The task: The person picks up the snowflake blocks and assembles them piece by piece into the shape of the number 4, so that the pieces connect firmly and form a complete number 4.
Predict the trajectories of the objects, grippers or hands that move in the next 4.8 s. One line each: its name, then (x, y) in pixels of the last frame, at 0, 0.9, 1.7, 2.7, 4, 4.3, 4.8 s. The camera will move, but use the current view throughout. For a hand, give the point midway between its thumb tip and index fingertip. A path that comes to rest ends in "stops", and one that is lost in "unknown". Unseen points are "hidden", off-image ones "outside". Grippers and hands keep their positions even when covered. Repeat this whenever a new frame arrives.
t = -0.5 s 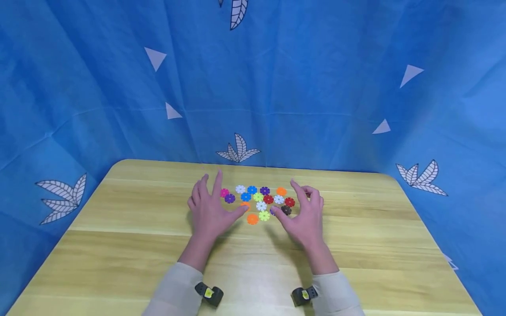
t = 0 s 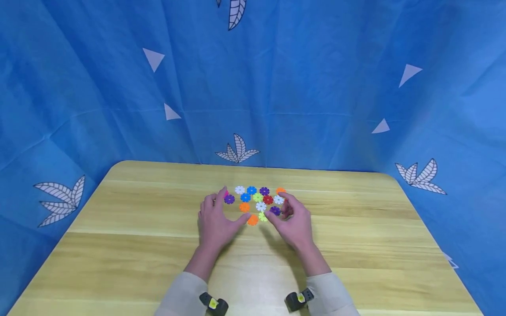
left hand: (239, 199) (249, 209) (254, 217) (255, 218) (254, 217) (253, 217) (249, 215)
right hand: (273, 202) (268, 213) (265, 215) (267, 217) (268, 219) (269, 221) (269, 223)

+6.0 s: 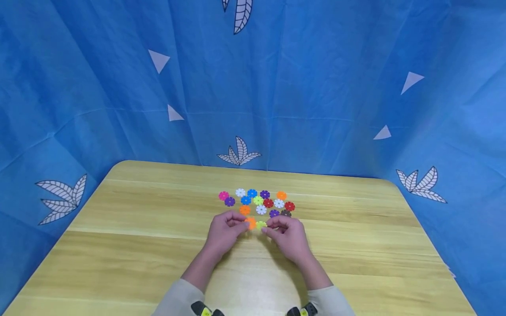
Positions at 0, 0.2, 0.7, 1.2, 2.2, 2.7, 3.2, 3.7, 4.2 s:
orange snowflake block: (251, 223) (251, 224) (251, 224) (250, 226) (246, 218) stops
yellow-green snowflake block: (261, 226) (261, 224) (261, 223) (259, 225) (256, 219) stops
right hand: (265, 227) (265, 227) (266, 225) (262, 226) (265, 220) (278, 214) stops

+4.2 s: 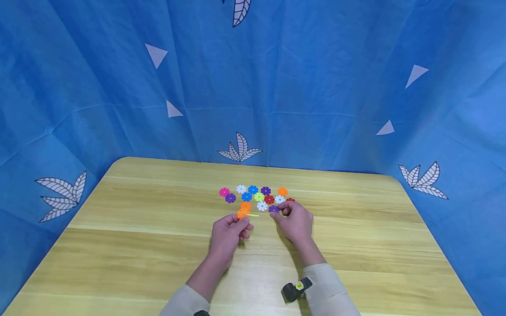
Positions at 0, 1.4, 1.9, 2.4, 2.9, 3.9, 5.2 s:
purple snowflake block: (274, 210) (276, 211) (272, 214) (269, 215) (265, 219) stops
right hand: (276, 209) (280, 211) (277, 216) (274, 219) (270, 220) stops

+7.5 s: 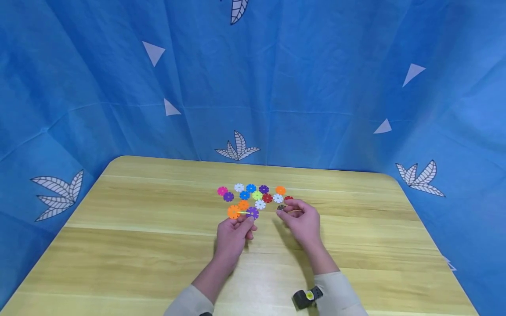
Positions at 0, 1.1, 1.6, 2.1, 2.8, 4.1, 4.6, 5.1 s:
dark brown snowflake block: (282, 208) (283, 209) (282, 209) (280, 210) (274, 213) (262, 216) (261, 218) (258, 215)
right hand: (282, 207) (284, 210) (284, 211) (284, 212) (278, 215) (264, 218) stops

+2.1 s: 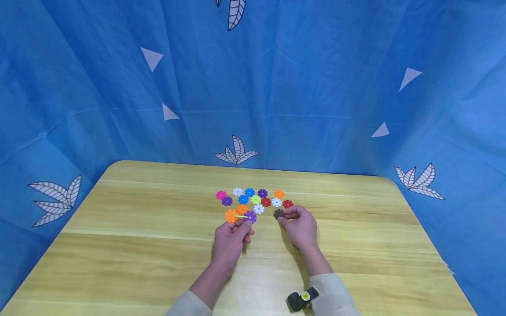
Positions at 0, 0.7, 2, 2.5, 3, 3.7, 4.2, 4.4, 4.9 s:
dark brown snowflake block: (279, 214) (272, 218) (260, 221) (259, 222) (256, 220) (254, 218) stops
right hand: (283, 216) (276, 220) (262, 223) (260, 224) (260, 222) (261, 210) stops

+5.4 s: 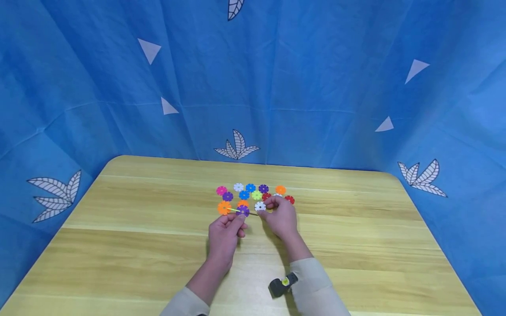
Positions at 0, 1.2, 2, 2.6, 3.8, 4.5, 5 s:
white snowflake block: (260, 207) (264, 213) (264, 221) (261, 218) (262, 219) (260, 223) (259, 217)
right hand: (263, 207) (266, 216) (266, 224) (264, 218) (264, 218) (263, 221) (263, 215)

